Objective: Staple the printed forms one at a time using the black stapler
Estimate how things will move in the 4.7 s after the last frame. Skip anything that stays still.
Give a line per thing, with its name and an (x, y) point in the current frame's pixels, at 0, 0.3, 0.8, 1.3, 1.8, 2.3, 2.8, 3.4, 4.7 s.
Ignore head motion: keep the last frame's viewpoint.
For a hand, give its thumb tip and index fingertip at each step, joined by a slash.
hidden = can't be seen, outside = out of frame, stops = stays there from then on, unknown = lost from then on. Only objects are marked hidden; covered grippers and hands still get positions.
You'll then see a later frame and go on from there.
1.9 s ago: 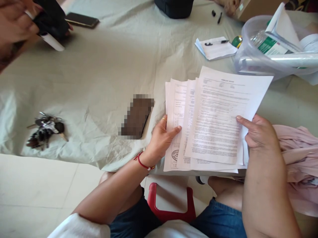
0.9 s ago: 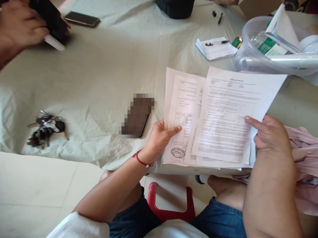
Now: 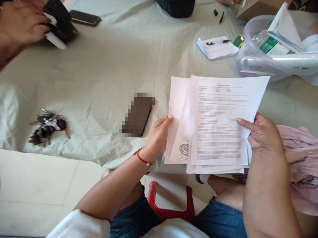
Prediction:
stack of printed forms: (215, 123) (214, 122) (213, 120) (213, 120) (219, 119) (216, 119) (215, 117) (224, 114) (217, 122)
left hand: (177, 115)/(175, 121) (182, 118)/(178, 124) (178, 116)/(177, 116) (186, 119)/(186, 122) (179, 117)/(182, 120) (180, 114)/(183, 121) (184, 119)/(185, 123) (181, 119)/(182, 122) (180, 117)/(182, 121)
right hand: (234, 119)/(240, 111) (237, 119)/(242, 110) (238, 117)/(246, 111) (230, 116)/(235, 109) (243, 117)/(248, 111) (236, 117)/(238, 111) (235, 116)/(235, 111) (253, 115)/(260, 106) (237, 118)/(237, 114)

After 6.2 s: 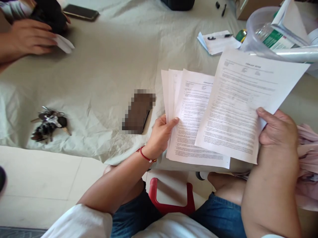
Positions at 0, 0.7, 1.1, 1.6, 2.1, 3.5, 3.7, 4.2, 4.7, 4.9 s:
stack of printed forms: (221, 112) (210, 121) (207, 121) (203, 115) (213, 100) (232, 134) (244, 108) (219, 79) (202, 120) (208, 134)
left hand: (182, 116)/(180, 117) (182, 115)/(181, 117) (184, 113)/(185, 115) (188, 118)/(186, 114) (199, 122)/(196, 114) unknown
right hand: (253, 111)/(259, 104) (229, 111)/(228, 109) (226, 112)/(226, 109) (224, 113)/(226, 110) (238, 113)/(240, 106) (239, 136)/(232, 124) (228, 131)/(227, 116) (244, 121)/(238, 116) (225, 131)/(219, 132) (227, 129)/(221, 124)

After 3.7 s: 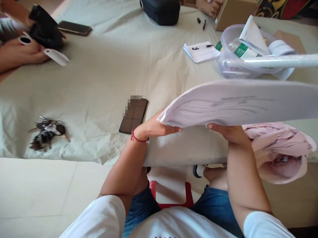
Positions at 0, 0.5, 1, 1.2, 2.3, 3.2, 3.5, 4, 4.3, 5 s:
stack of printed forms: (219, 106) (199, 84) (190, 118) (196, 130) (198, 141) (198, 149) (198, 148) (195, 147) (194, 148) (192, 148)
left hand: (184, 134)/(185, 116) (185, 124)/(189, 118) (166, 107)/(169, 109) (174, 112)/(180, 116) (183, 117)/(188, 123) (187, 122)/(188, 132) (186, 121)/(188, 129) (182, 116)/(185, 127) (183, 116)/(185, 125) (181, 115)/(175, 127)
right hand: (210, 125)/(209, 113) (222, 117)/(218, 113) (210, 126)/(206, 128) (211, 124)/(207, 121) (218, 110)/(221, 103) (196, 120)/(188, 116) (196, 119)/(187, 117) (200, 118)/(195, 120) (201, 119)/(199, 125) (202, 118)/(202, 124)

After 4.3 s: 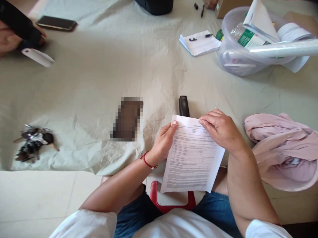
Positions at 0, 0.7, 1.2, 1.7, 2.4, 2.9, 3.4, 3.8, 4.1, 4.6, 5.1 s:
stack of printed forms: (193, 154) (191, 155) (193, 156) (192, 156) (191, 161) (187, 162) (189, 164) (193, 160) (191, 159) (188, 149) (199, 146)
left hand: (180, 119)/(183, 129) (177, 118)/(172, 131) (183, 122)/(176, 135) (183, 123)/(178, 135) (185, 122)/(177, 132) (178, 118)/(169, 128) (180, 121)/(171, 126) (184, 125)/(179, 129) (181, 129)/(175, 135) (170, 120)/(166, 125) (176, 122)/(171, 128)
right hand: (201, 120)/(199, 128) (202, 119)/(201, 126) (189, 121)/(180, 114) (189, 120)/(187, 125) (186, 126)/(188, 134) (191, 125)/(191, 131) (194, 126)/(194, 132) (198, 123)/(200, 130) (197, 122)/(197, 128) (217, 116)/(217, 118) (221, 107)/(224, 110)

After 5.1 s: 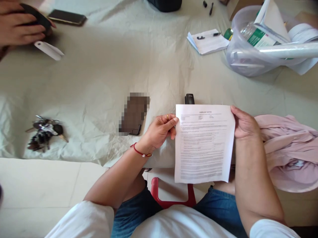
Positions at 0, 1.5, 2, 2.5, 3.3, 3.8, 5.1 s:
stack of printed forms: (204, 143) (202, 130) (207, 132) (217, 120) (219, 120) (216, 123) (229, 116)
left hand: (184, 118)/(178, 124) (184, 120)/(177, 126) (190, 127)/(182, 133) (194, 136)/(187, 141) (192, 138)/(188, 140) (189, 133)/(186, 138) (197, 158)/(195, 156)

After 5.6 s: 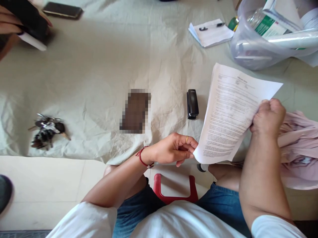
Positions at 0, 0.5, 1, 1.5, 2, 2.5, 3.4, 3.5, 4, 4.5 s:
stack of printed forms: (230, 114) (207, 126) (196, 121) (205, 128) (208, 130) (209, 135) (216, 138) stops
left hand: (196, 160)/(199, 155) (182, 110)/(186, 118) (174, 110)/(174, 112) (176, 111)/(170, 117) (178, 115)/(174, 115) (182, 113)/(178, 119) (190, 114)/(185, 123) (190, 113)/(185, 123) (189, 112)/(184, 124) (188, 112)/(183, 124)

